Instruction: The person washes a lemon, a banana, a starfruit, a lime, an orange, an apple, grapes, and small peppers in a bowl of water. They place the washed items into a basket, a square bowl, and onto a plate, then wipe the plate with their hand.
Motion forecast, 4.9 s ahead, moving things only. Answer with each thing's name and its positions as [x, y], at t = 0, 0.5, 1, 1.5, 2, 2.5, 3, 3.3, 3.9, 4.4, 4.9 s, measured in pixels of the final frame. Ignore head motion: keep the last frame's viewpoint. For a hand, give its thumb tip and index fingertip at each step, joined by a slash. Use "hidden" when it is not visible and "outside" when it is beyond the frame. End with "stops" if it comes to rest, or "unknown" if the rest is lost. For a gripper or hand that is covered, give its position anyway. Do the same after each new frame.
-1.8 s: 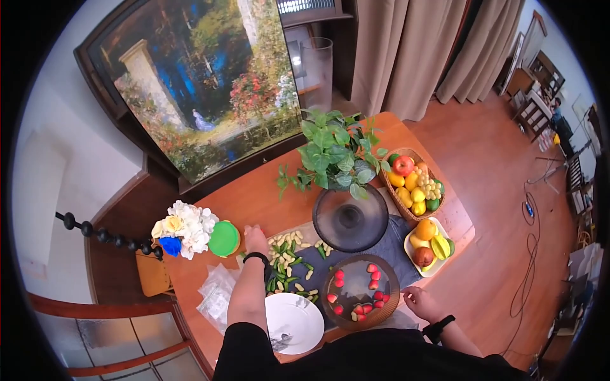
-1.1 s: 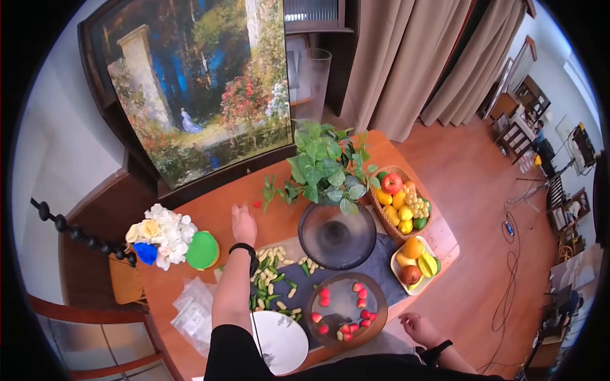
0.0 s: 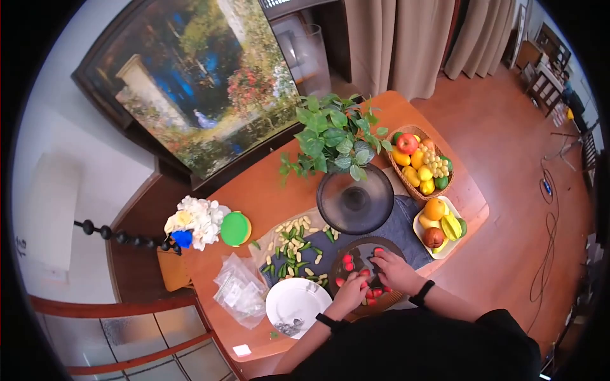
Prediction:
handful of strawberries: hidden hidden hidden hidden hidden [360, 286] [354, 272] [354, 277] [346, 287] [341, 286] [338, 292]
left hand: [367, 287]/[369, 278] [354, 279]/[352, 264] [359, 289]/[358, 278] [357, 281]/[358, 270] [362, 294]/[355, 279] [359, 292]/[358, 282] [353, 280]/[348, 262] [363, 283]/[355, 267] [342, 272]/[357, 271] [337, 272]/[351, 272] [335, 276]/[341, 283]
right hand: [381, 273]/[374, 260] [368, 276]/[367, 260] [376, 292]/[377, 277] [376, 278]/[370, 270] [377, 290]/[376, 273] [378, 293]/[372, 285] [361, 279]/[357, 259] [357, 279]/[354, 268] [349, 296]/[346, 284] [349, 306]/[347, 294] [352, 308]/[344, 301]

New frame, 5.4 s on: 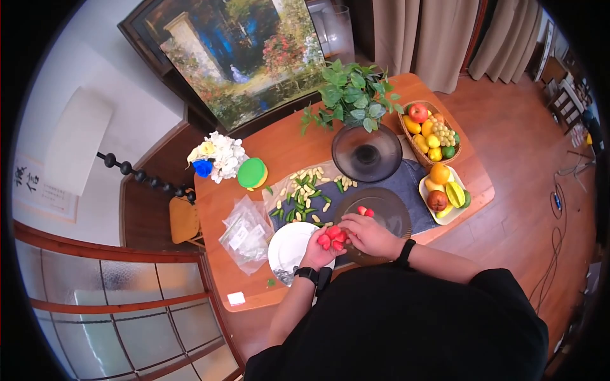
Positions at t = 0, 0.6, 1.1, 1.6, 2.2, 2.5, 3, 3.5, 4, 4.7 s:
handful of strawberries: [333, 238] [292, 262] [294, 258] [295, 258] [296, 259] [296, 259] hidden hidden hidden hidden
handful of strawberries: hidden [365, 239] [365, 242] [359, 250] [368, 249] [366, 248] [364, 253] [333, 239] [302, 252] [307, 251]
left hand: [324, 227]/[340, 227] [284, 255]/[293, 253] [298, 259]/[289, 252] [304, 258]/[301, 249] [362, 250]/[362, 243] [360, 248]/[360, 242] [300, 249]/[295, 242] [298, 248]/[292, 241] [307, 260]/[299, 252] [304, 261]/[300, 257]
right hand: [352, 235]/[345, 225] [362, 220]/[361, 207] [365, 238]/[367, 230] [360, 257]/[359, 244] [367, 257]/[368, 250] [366, 259]/[367, 253] [366, 259]/[361, 253] [336, 244]/[332, 240] [316, 256]/[300, 251] [359, 225]/[354, 213]

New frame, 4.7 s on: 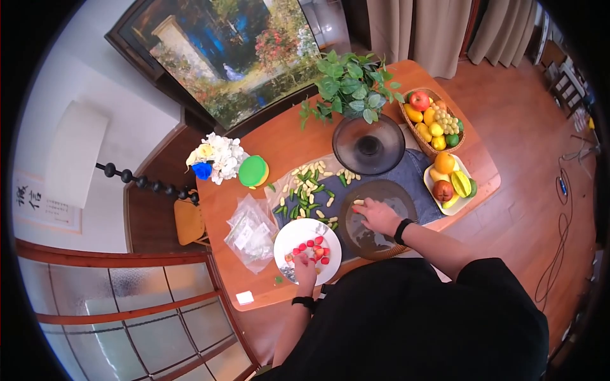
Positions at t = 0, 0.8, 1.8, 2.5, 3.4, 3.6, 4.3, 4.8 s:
left hand: [310, 258]/[305, 254] [334, 244]/[331, 234] [307, 245]/[305, 241] [296, 218]/[284, 215] [299, 212]/[287, 212] [299, 211]/[289, 211] [363, 220]/[360, 209] [338, 240]/[336, 232]
right hand: [364, 220]/[358, 208] [357, 225]/[353, 214] [328, 251]/[321, 238] [360, 236]/[355, 229] [389, 229]/[386, 224] [396, 231]/[393, 226] [391, 226]/[392, 214] [373, 232]/[366, 223]

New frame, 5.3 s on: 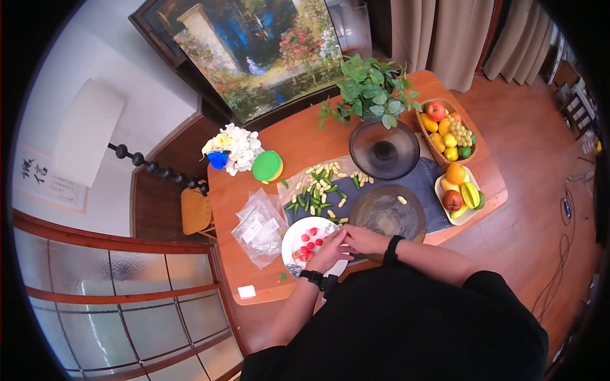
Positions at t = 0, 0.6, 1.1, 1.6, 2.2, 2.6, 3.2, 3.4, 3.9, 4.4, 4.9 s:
handful of green peppers: hidden hidden hidden [327, 183] [327, 183] [321, 182] [327, 179] [327, 196] [314, 199] [328, 186] [333, 191]
left hand: [344, 230]/[352, 232] [312, 247]/[311, 243] [297, 206]/[288, 198] [302, 206]/[296, 199] [297, 196]/[290, 187] [302, 192]/[296, 181] [298, 191]/[297, 186] [298, 200]/[292, 196] [311, 206]/[309, 199] [305, 203]/[308, 199] [315, 205]/[312, 203]
right hand: [344, 237]/[341, 235] [328, 251]/[325, 246] [377, 223]/[374, 215] [417, 232]/[414, 227] [329, 170]/[322, 164] [317, 182]/[315, 173] [323, 177]/[325, 173] [324, 191]/[324, 187] [313, 199]/[312, 192] [329, 183]/[325, 183] [335, 192]/[336, 185]

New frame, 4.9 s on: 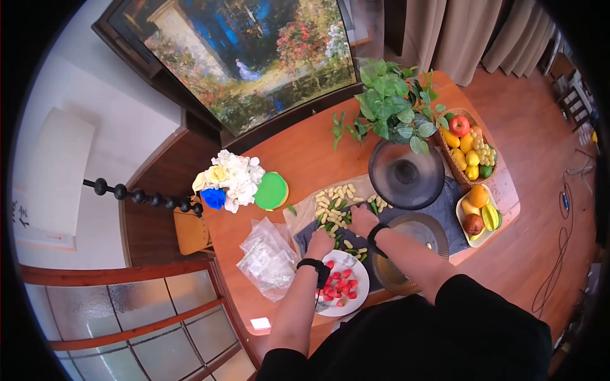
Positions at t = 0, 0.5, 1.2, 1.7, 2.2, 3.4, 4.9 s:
handful of green peppers: [329, 231] [336, 235] [383, 253] [409, 265] hidden hidden hidden
handful of green peppers: [349, 218] [346, 219] [414, 245] [419, 259] hidden hidden hidden
left hand: [331, 237]/[326, 233] [334, 240]/[330, 239] [382, 242]/[386, 244] [363, 242]/[362, 236] [325, 241]/[316, 235] [324, 219]/[315, 216] [294, 211]/[293, 206]
right hand: [353, 221]/[353, 213] [350, 221]/[350, 210] [408, 242]/[406, 240] [407, 235]/[402, 225] [369, 212]/[369, 211] [348, 221]/[346, 213] [359, 236]/[357, 228]

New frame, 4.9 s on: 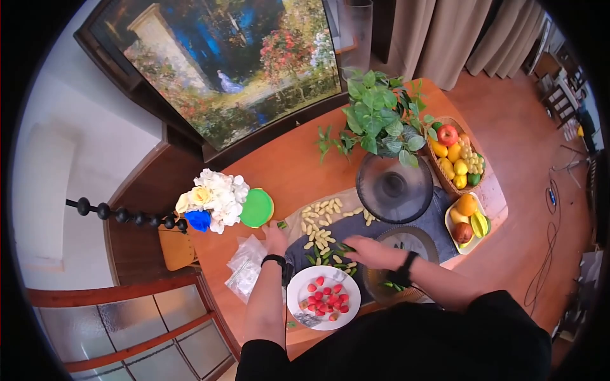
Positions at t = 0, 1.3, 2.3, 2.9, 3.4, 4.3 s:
left hand: [281, 228]/[280, 223] [323, 260]/[315, 254] [319, 258]/[315, 253] [325, 256]/[317, 251] [333, 254]/[325, 244] [322, 253]/[317, 246]
right hand: [350, 255]/[346, 246] [359, 242]/[358, 237] [357, 261]/[356, 259] [339, 262]/[337, 260] [343, 262]/[344, 262] [396, 258]/[392, 252]

